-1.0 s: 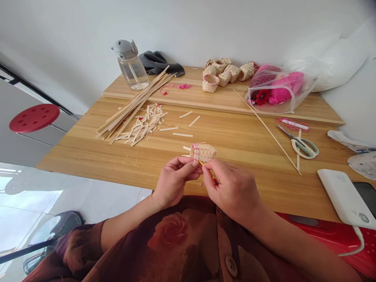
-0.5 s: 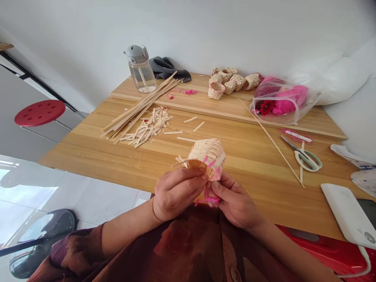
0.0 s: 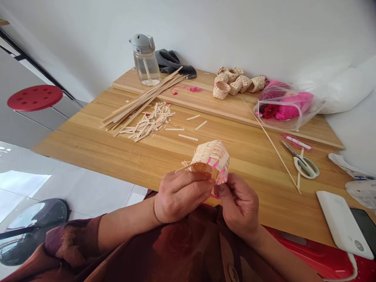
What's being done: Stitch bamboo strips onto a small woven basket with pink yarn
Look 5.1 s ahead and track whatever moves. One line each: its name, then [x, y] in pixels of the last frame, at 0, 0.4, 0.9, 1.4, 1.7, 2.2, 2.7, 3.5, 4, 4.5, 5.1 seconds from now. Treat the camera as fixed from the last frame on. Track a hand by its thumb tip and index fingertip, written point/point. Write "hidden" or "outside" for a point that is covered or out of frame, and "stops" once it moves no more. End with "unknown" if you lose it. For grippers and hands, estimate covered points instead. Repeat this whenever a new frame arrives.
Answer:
small woven bamboo basket with pink stitching: [210, 161] [211, 164] [211, 166] [208, 164] [207, 166] [199, 170] [204, 181] [204, 210] [206, 209] [207, 214] [211, 211]
yellow needle: hidden hidden hidden hidden hidden hidden hidden [217, 181] [217, 180] [216, 179] [213, 197]
left hand: [211, 189]/[213, 185] [212, 190]/[214, 187] [211, 189]/[213, 186] [207, 183]/[209, 181] [206, 183]/[210, 181] [205, 185]/[205, 187] [205, 195]/[207, 198] [209, 201]/[205, 199] [212, 201]/[207, 199] [215, 207]/[206, 205] [217, 205]/[207, 200]
right hand: [216, 186]/[213, 186] [218, 185]/[215, 189] [218, 183]/[216, 189] [210, 183]/[209, 184] [208, 181]/[208, 187] [218, 178]/[210, 174] [216, 171]/[216, 175] [211, 189]/[224, 192] [203, 183]/[214, 189] [204, 193]/[218, 192] [212, 189]/[226, 193]

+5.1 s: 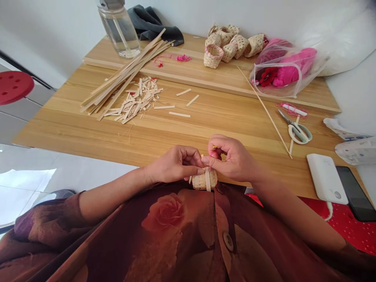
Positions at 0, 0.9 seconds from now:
yellow needle: [207, 167] [202, 195]
right hand: [205, 160]/[218, 161] [204, 190]/[206, 196]

